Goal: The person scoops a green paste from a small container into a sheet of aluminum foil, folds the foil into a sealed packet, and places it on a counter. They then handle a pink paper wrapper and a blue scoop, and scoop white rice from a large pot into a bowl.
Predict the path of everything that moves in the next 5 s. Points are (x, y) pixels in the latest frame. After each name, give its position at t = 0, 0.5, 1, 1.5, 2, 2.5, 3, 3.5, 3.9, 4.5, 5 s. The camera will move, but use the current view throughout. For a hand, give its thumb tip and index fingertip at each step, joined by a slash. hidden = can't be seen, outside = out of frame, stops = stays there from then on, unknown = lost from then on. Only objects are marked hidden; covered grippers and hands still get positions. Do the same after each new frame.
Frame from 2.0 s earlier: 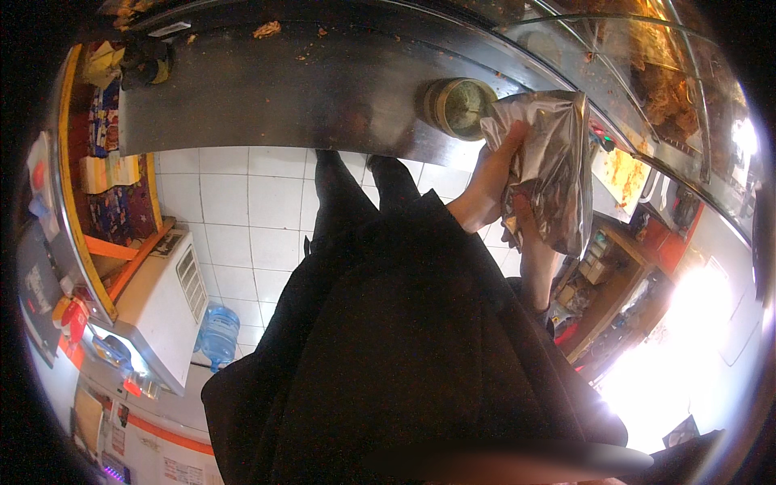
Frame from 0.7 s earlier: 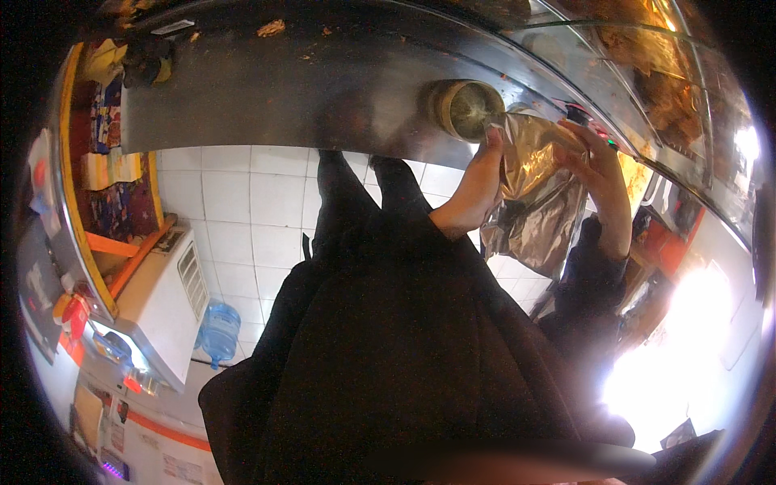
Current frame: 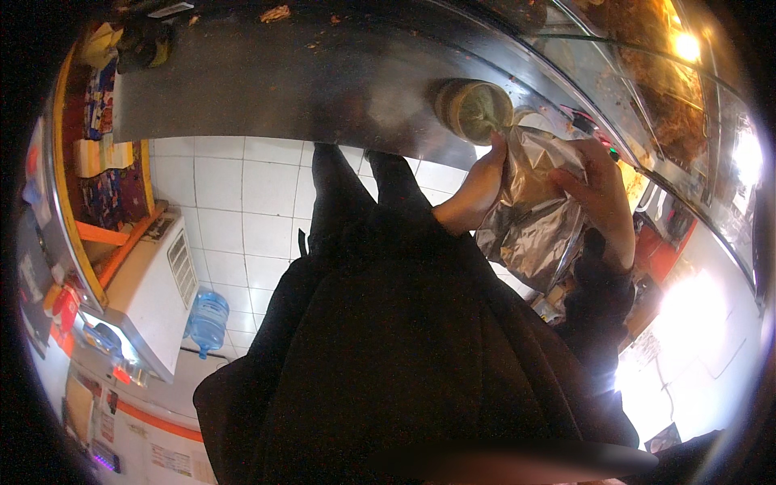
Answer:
silver foil pouch: (536, 204) (537, 199) (531, 205) (521, 204) (523, 204) (517, 201) (523, 201) (513, 205) (503, 194) (492, 195) (489, 193)
left hand: (496, 130)/(532, 156) (522, 164)/(514, 157) (499, 149)/(502, 156) (491, 141)/(496, 144) (487, 142)/(493, 145) (478, 141)/(492, 135) (486, 143)/(496, 143) (479, 147)/(486, 155) (481, 157)/(471, 143) (474, 173)/(458, 167) (466, 164)/(453, 163)
right hand: (556, 171)/(564, 149) (560, 154)/(565, 139) (558, 160)/(560, 144) (549, 162)/(547, 145) (554, 157)/(550, 142) (547, 154)/(543, 138) (553, 155)/(549, 145) (547, 160)/(543, 145) (512, 150)/(521, 124) (454, 123)/(518, 98) (478, 128)/(514, 102)

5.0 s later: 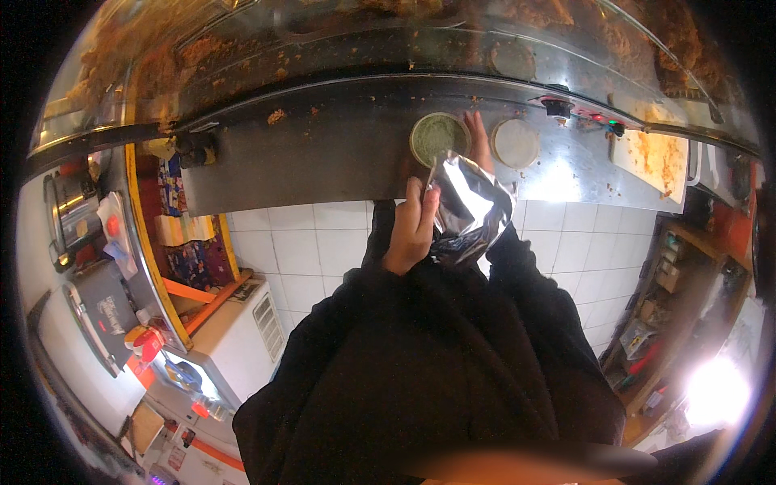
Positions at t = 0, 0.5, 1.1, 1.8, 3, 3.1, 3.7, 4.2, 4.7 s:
silver foil pouch: (468, 209) (521, 177) (519, 157) (513, 160) (515, 151) (513, 150) (525, 152) (527, 163) (533, 160)
left hand: (434, 189)/(429, 192) (461, 167)/(477, 162) (466, 168)/(488, 157) (454, 152)/(487, 139) (471, 137)/(495, 134) (470, 138)/(494, 134) (451, 152)/(494, 137) (458, 157)/(504, 137) (469, 151)/(506, 140)
right hand: (452, 155)/(481, 119) (550, 247)/(557, 213) (519, 211)/(544, 192) (501, 239)/(504, 234) (510, 214)/(508, 225) (509, 212)/(507, 224) (533, 207)/(535, 204) (547, 201)/(555, 190) (549, 193)/(560, 178)

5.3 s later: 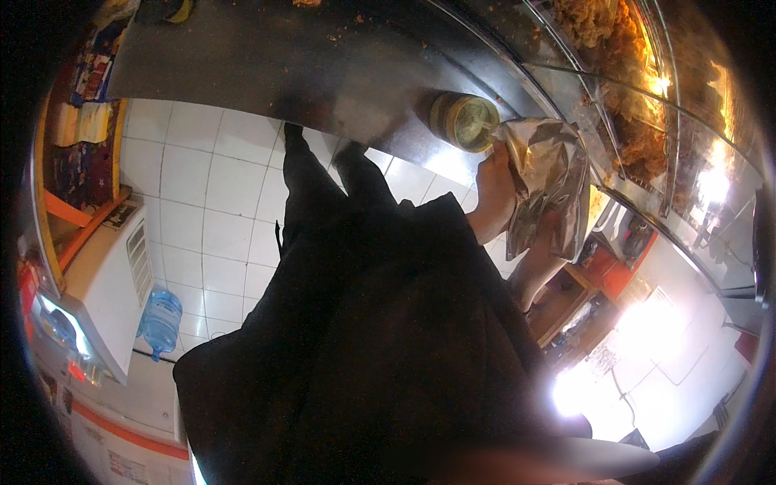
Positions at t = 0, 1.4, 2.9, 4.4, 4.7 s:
left hand: (497, 143)/(521, 160) (494, 136)/(519, 153) (537, 155)/(524, 139) (551, 160)/(544, 154) (539, 160)/(540, 163)
right hand: (553, 212)/(561, 202) (552, 206)/(559, 197) (552, 229)/(553, 219) (546, 205)/(551, 192) (537, 205)/(544, 193)

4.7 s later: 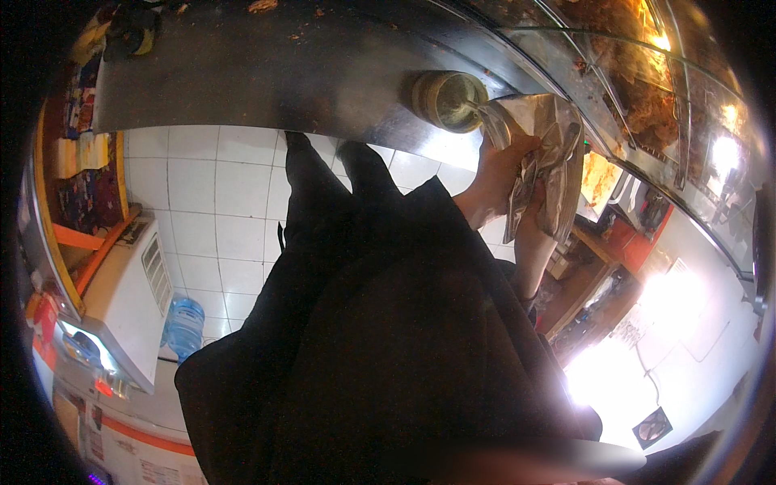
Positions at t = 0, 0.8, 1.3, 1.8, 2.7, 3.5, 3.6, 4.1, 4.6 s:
silver foil pouch: (541, 155) (560, 156) (551, 154) (555, 154) (545, 160) (512, 177) (499, 177) (431, 175) (333, 153)
left hand: (535, 136)/(537, 139) (487, 122)/(534, 124) unknown
right hand: (537, 186)/(544, 172) (536, 210)/(548, 197) (542, 201)/(565, 178) (574, 192)/(582, 182) (551, 194)/(562, 186) (453, 230)/(482, 204) (439, 239)/(461, 209) (436, 139)/(508, 108) (427, 113)/(509, 106)

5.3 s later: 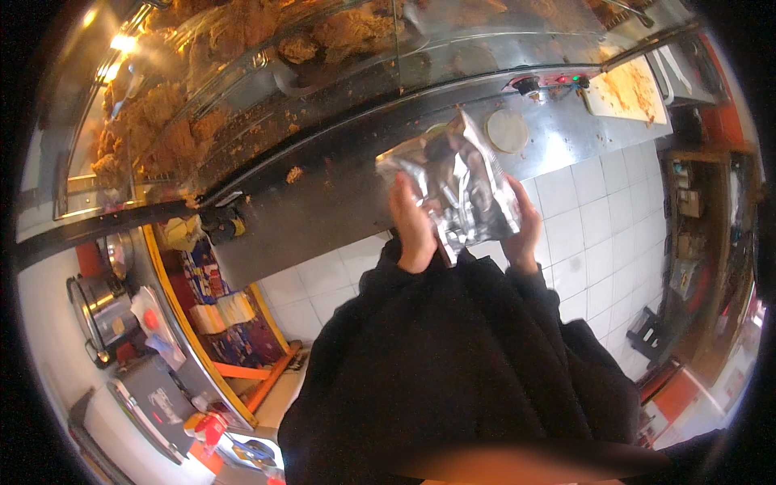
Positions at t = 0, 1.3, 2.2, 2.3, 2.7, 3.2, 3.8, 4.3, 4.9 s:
silver foil pouch: (452, 184) (501, 103) (491, 96) stops
left hand: (399, 175)/(409, 169) (460, 141)/(470, 108) (453, 139)/(463, 103) (456, 138)/(465, 106) (471, 122)/(470, 111) (467, 122)/(475, 103) (465, 119)/(473, 98) (471, 119)/(477, 103) (471, 116)/(471, 104)
right hand: (519, 204)/(507, 172) (537, 97)/(540, 93) (532, 85)/(539, 81) (532, 85)/(539, 80) (543, 86)/(546, 86) (539, 99)/(539, 79) (529, 150)/(533, 89) (531, 129)/(536, 74) (520, 113)/(529, 86)

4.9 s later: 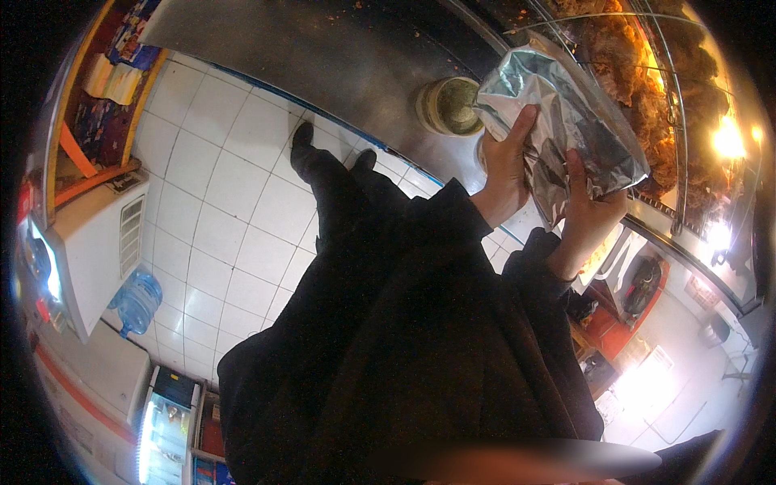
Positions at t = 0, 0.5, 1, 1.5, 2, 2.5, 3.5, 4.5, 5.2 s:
silver foil pouch: (560, 124) (563, 122) (564, 118) (565, 119) (562, 122) (560, 128) (524, 167) (415, 190) (424, 178)
left hand: (532, 110)/(527, 106) (533, 107)/(532, 104) (536, 109)/(528, 103) (535, 110)/(532, 103) (525, 108)/(528, 108) (524, 111)/(529, 113) (526, 164)/(513, 142) (404, 202)/(377, 183) (417, 189)/(389, 167)
right hand: (570, 155)/(593, 151) (556, 152)/(602, 139) (560, 150)/(603, 140) (578, 146)/(597, 141) (582, 147)/(593, 149) (576, 153)/(589, 156) (469, 242)/(465, 233) (437, 124)/(509, 90) (429, 123)/(499, 90)

